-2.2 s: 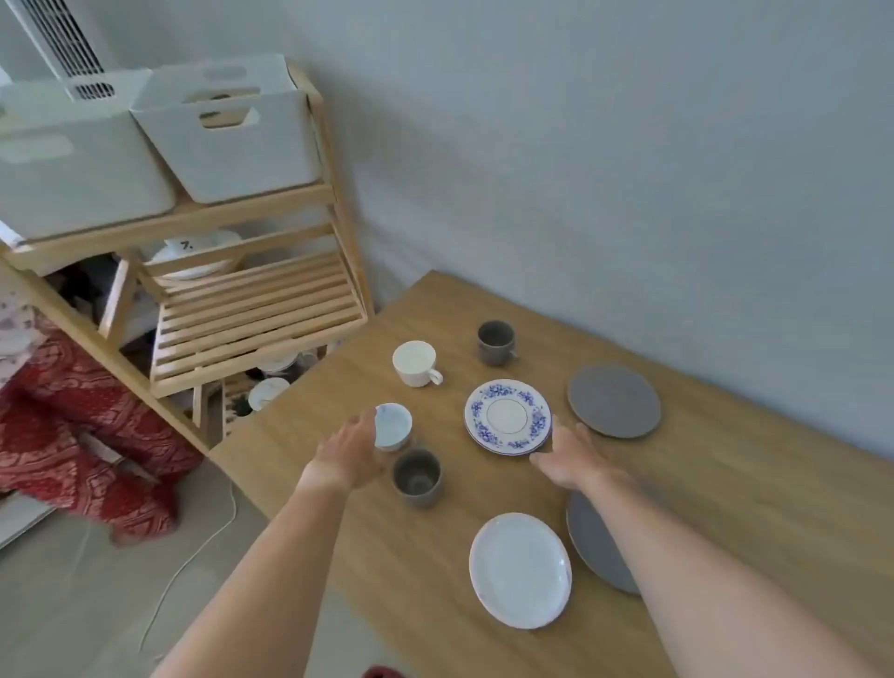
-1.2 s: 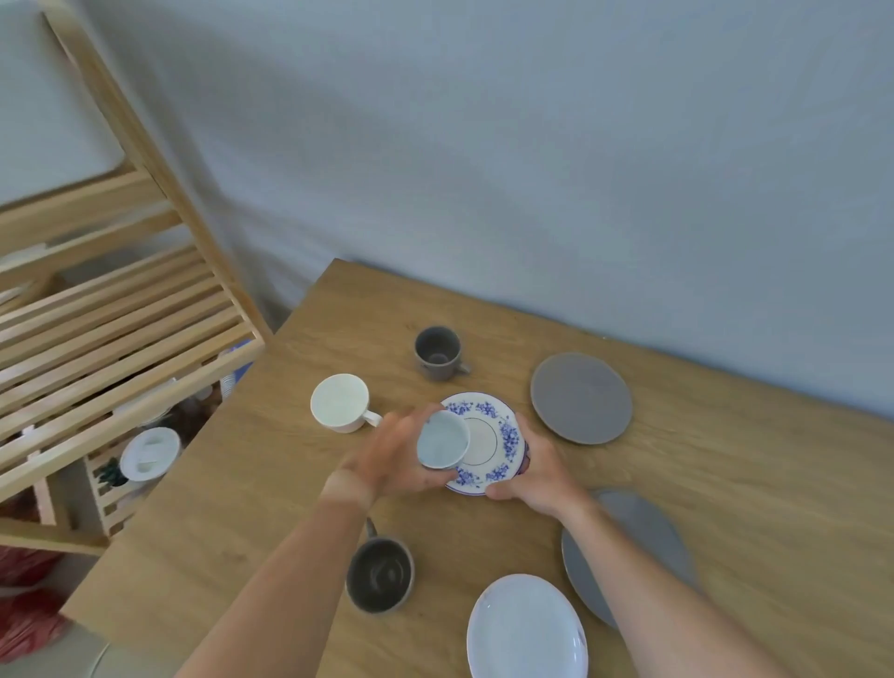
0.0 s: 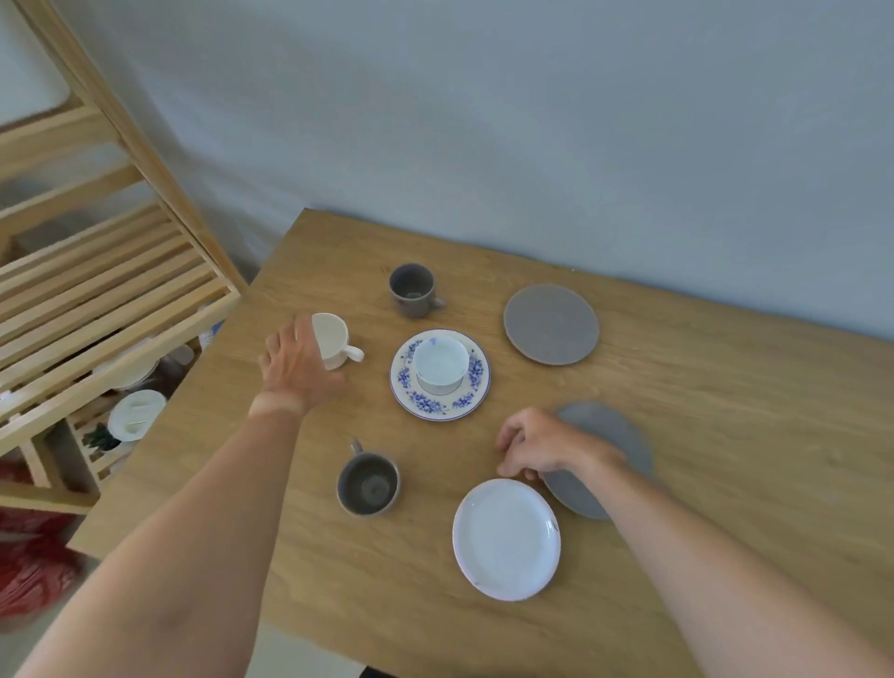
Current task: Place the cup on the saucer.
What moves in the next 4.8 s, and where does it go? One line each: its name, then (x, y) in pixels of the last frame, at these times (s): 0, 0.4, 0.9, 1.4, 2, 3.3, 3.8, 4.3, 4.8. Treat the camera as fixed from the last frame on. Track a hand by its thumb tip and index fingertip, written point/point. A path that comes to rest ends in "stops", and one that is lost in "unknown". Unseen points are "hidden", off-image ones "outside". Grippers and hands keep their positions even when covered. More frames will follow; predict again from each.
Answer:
white cup: (328, 341) (336, 340) (444, 403) (485, 483) (473, 467) hidden (451, 466) stops
white saucer: (506, 538) (503, 527) (481, 482) (501, 492) (477, 467) (451, 479) stops
larger gray cup: (369, 482) (369, 482) (369, 482) (369, 482) (369, 482) (516, 400) (565, 418) (549, 407) (549, 407)
larger gray saucer: (598, 459) (598, 459) (598, 459) (598, 459) (598, 459) (576, 445) (566, 432) (539, 417) (539, 417)
left hand: (347, 371)/(308, 322) (363, 359)/(315, 319) (469, 437)/(424, 376) (506, 515)/(456, 451) (496, 503)/(436, 426) (549, 424)/(492, 365) (583, 450)/(549, 382) (585, 407)/(538, 358) (419, 305)/(401, 253)
right hand: (504, 476)/(501, 454) (514, 485)/(505, 474) (539, 480)/(524, 456) (541, 513)/(524, 497) (517, 476)/(519, 442) (613, 473)/(617, 450) (592, 454)/(596, 427) (609, 424)/(600, 431) (578, 357)/(589, 359)

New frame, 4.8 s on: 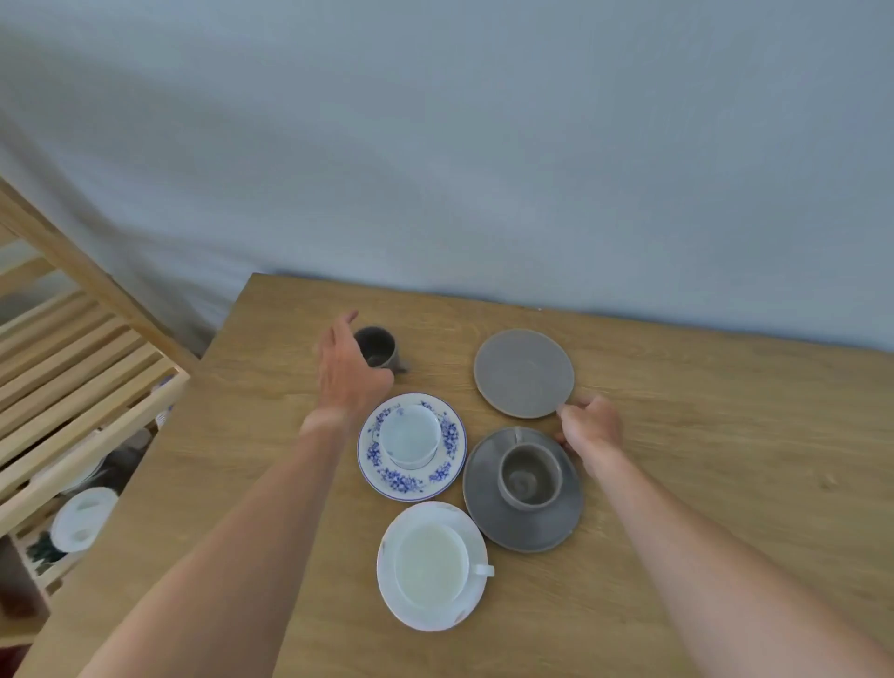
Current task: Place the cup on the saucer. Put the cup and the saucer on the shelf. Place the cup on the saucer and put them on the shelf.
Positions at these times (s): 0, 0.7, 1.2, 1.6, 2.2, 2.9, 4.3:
small gray cup: (376, 350) (480, 334) (494, 343) (461, 309) (16, 502) outside outside
small gray saucer: (524, 373) (503, 365) (505, 368) (484, 332) (106, 497) outside outside
left hand: (380, 374)/(354, 320) (496, 367)/(475, 311) (512, 373)/(487, 329) (489, 346)/(459, 296) (93, 514)/(15, 478) outside (74, 498)/(22, 479)
right hand: (555, 406)/(567, 404) (519, 384)/(536, 366) (522, 383)/(528, 378) (517, 342)/(521, 327) (158, 478)/(140, 466) outside (120, 359)/(125, 349)

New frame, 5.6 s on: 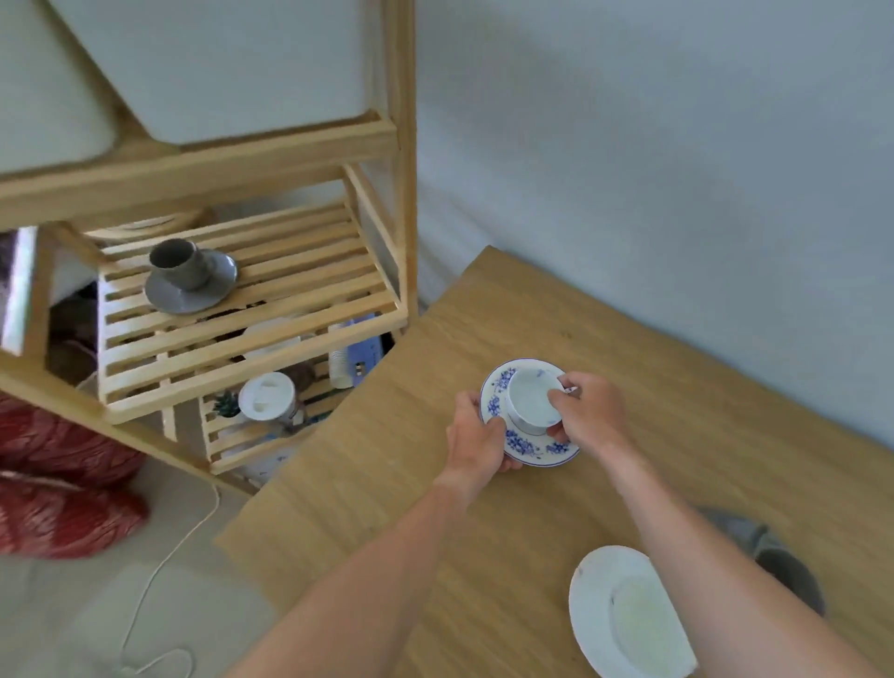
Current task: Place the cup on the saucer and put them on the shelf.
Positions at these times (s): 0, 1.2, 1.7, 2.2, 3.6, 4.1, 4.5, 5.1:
small pale blue teacup: (535, 398) (287, 248) stops
blue floral saucer: (531, 417) (289, 264) (289, 256) (298, 256) stops
white cup: (650, 625) hidden hidden hidden (607, 593) (393, 436) (206, 353) (144, 339)
white saucer: (629, 617) hidden hidden hidden (581, 593) (383, 449) (202, 369) (143, 356)
left hand: (494, 424)/(492, 405) (275, 278)/(267, 268) (276, 272)/(264, 272) (266, 285)/(255, 288) (545, 586)/(547, 563) (357, 452)/(352, 440) (192, 385)/(179, 378) (149, 371)/(133, 377)
right hand: (560, 398)/(548, 399) (312, 248)/(313, 250) (303, 238)/(311, 244) (303, 255)/(311, 266) (588, 641)/(610, 554) (375, 483)/(403, 414) (204, 389)/(211, 326) (153, 370)/(153, 313)

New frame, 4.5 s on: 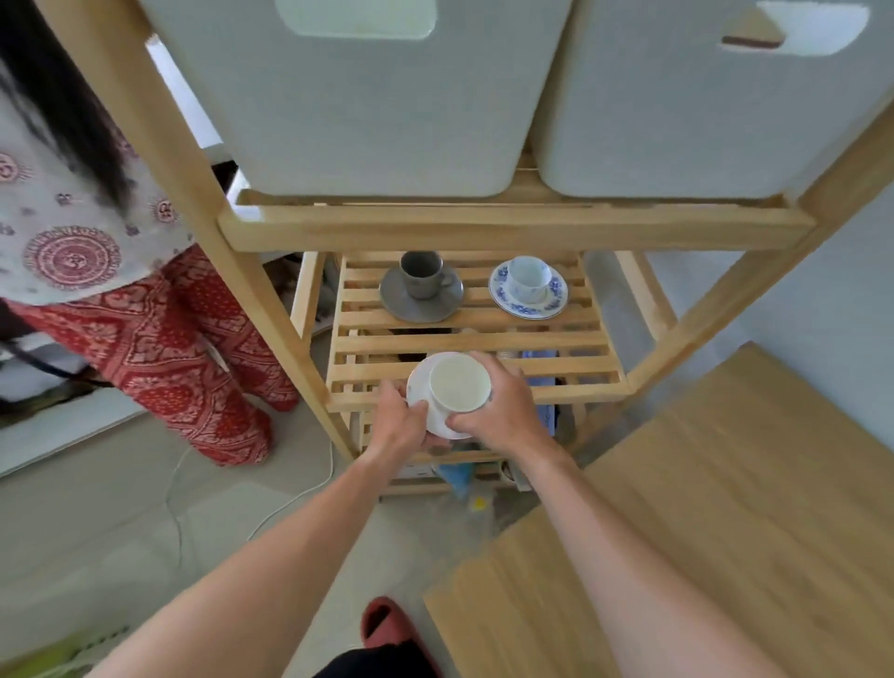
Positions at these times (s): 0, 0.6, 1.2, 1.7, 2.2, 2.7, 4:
white cup: (460, 386) (391, 344) stops
white saucer: (446, 397) (382, 357) (390, 355) stops
larger gray cup: outside outside outside outside outside outside (512, 341)
larger gray saucer: outside outside outside outside outside outside (494, 353)
left hand: (425, 406)/(414, 394) (377, 370)/(361, 370) (383, 395)/(367, 398) (652, 519)/(646, 489) outside outside (480, 367)/(471, 367)
right hand: (448, 422)/(465, 357) (391, 376)/(400, 318) (436, 401)/(458, 326) (762, 561)/(828, 516) outside outside (491, 359)/(520, 329)

